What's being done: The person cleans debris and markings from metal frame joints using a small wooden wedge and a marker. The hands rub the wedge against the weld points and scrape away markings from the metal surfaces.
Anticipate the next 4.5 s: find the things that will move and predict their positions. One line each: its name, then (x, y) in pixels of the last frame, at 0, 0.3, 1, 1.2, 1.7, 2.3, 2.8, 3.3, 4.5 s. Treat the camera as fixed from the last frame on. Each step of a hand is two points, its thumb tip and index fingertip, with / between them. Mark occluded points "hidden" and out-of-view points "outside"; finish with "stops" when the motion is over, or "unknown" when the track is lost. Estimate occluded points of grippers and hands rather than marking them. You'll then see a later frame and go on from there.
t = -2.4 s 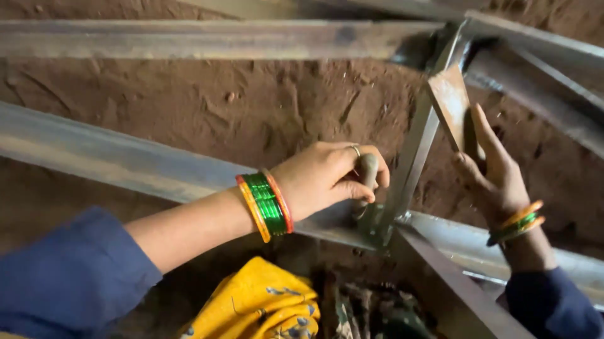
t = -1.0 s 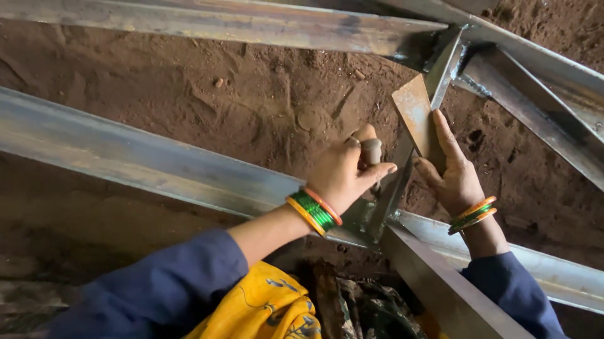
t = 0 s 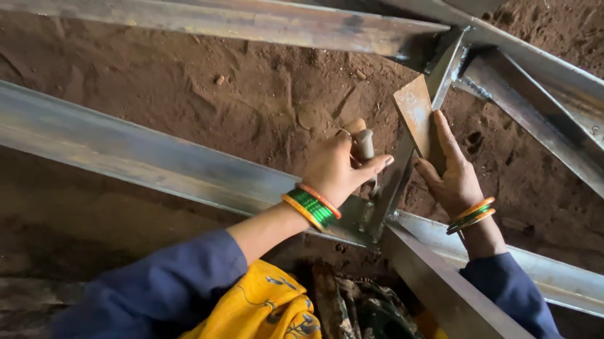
metal chisel rod: (367, 160) (365, 146) (379, 159) (392, 163) (393, 161) (403, 162) (406, 209) (397, 170) (384, 172)
long flat rusty-brown bar: (425, 134) (420, 131) (432, 127) (554, 77) (519, 100) (532, 68) (505, 106) (501, 103) (549, 89)
left hand: (387, 157)/(361, 148) (383, 144)/(364, 137) (390, 176)/(380, 152) (396, 179)/(389, 150) (404, 178)/(402, 137) (410, 179)/(401, 147) (400, 194)/(409, 194) (403, 183)/(406, 150) (396, 189)/(396, 166)
right hand: (413, 162)/(439, 109) (413, 163)/(437, 110) (429, 162)/(446, 109) (449, 157)/(466, 103) (476, 156)/(493, 103) (474, 162)/(487, 114) (520, 163)/(544, 114) (512, 161)/(516, 117) (537, 148)/(564, 88)

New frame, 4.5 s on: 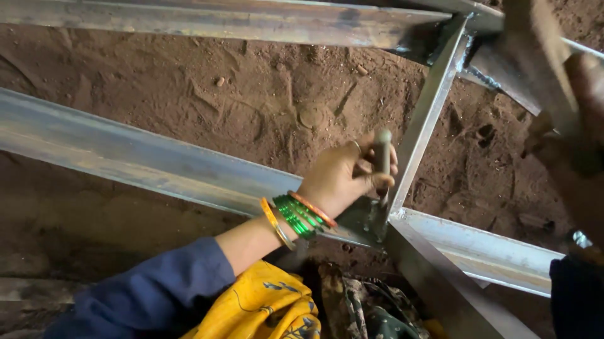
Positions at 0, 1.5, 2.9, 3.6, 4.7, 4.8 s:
metal chisel rod: (382, 166) (360, 144) (379, 161) (358, 146) (360, 157) (354, 147)
long flat rusty-brown bar: (550, 75) (488, 48) (414, 107) (538, 75) (362, 108) (370, 77)
left hand: (395, 182)/(394, 159) (361, 152)/(370, 142) (390, 163)/(386, 163) (375, 148)/(366, 143) (360, 145)/(354, 143) (362, 146)/(357, 143)
right hand: (539, 137)/(566, 74) (484, 126)/(466, 111) (458, 146)/(422, 114) (508, 98)/(532, 30) (435, 124)/(368, 113) (437, 105)/(389, 82)

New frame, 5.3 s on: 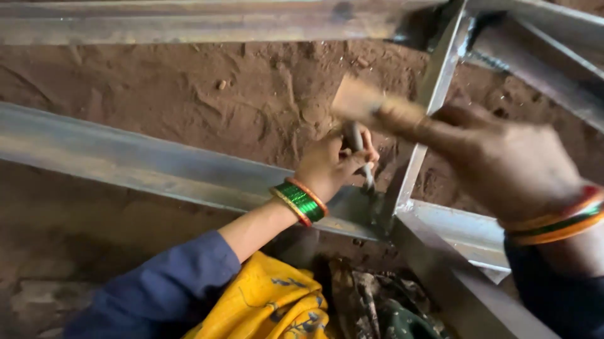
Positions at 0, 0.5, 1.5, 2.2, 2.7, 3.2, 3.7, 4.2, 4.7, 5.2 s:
metal chisel rod: (361, 153) (358, 167) (345, 154) (361, 152) (368, 157) (365, 149) (365, 144) (357, 146) stops
long flat rusty-brown bar: (382, 111) (363, 125) (518, 59) (444, 35) (472, 44) (430, 44) (390, 44) (366, 85) (357, 103) (364, 102)
left hand: (367, 154)/(362, 151) (365, 149)/(362, 149) (356, 156)/(353, 150) (380, 158)/(374, 150) (388, 160)/(378, 154) (382, 155)/(373, 153) (377, 143)/(375, 140) (367, 143)/(365, 144) (362, 142)/(361, 139) (364, 137)/(364, 132)
right hand: (438, 133)/(391, 114) (439, 144)/(374, 131) (483, 68)/(474, 16) (481, 87)/(460, 53) (489, 101)/(503, 46) (499, 80)/(506, 30) (462, 87)/(406, 58) (440, 100)/(375, 80) (424, 114)/(363, 100) (417, 112)/(384, 100)

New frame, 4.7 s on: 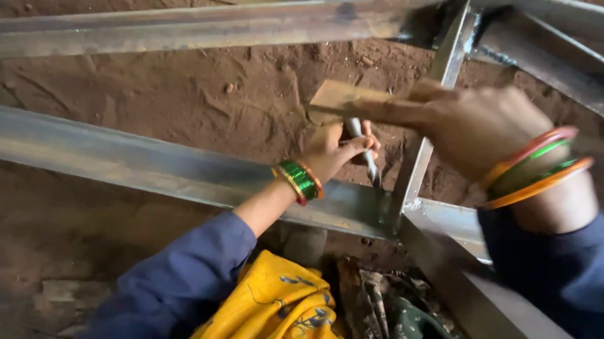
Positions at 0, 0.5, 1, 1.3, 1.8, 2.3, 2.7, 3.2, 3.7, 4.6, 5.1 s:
metal chisel rod: (363, 148) (365, 151) (354, 152) (329, 142) (336, 160) (368, 164) (306, 152) (235, 136) (331, 163) (365, 158) (366, 124)
long flat rusty-brown bar: (363, 104) (371, 103) (377, 111) (427, 89) (465, 121) (453, 123) (449, 137) (464, 142) (459, 137) (475, 130) (475, 130)
left hand: (370, 143)/(369, 140) (372, 138)/(372, 134) (363, 143)/(359, 140) (338, 148)/(336, 142) (344, 165)/(339, 158) (374, 170)/(367, 167) (320, 155)/(319, 147) (258, 138)/(251, 130) (329, 178)/(335, 151) (324, 162)/(344, 145) (247, 153)/(246, 138)
right hand: (430, 114)/(370, 101) (424, 112)/(391, 101) (415, 126)/(370, 105) (456, 131)/(429, 94) (468, 157)/(462, 102) (447, 159)/(456, 98) (439, 161)/(450, 101) (450, 149)/(444, 102) (443, 137)/(439, 92) (366, 146)/(361, 118) (365, 128)/(369, 108)

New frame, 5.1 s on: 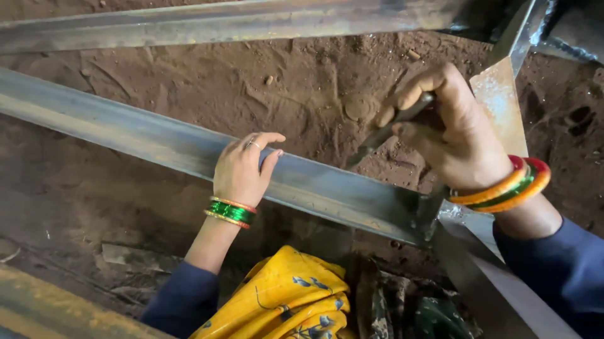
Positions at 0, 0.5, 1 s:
metal chisel rod: (389, 130) (377, 129) (354, 161)
right hand: (389, 134)/(390, 114) (373, 129)/(377, 87) (344, 153)/(351, 116)

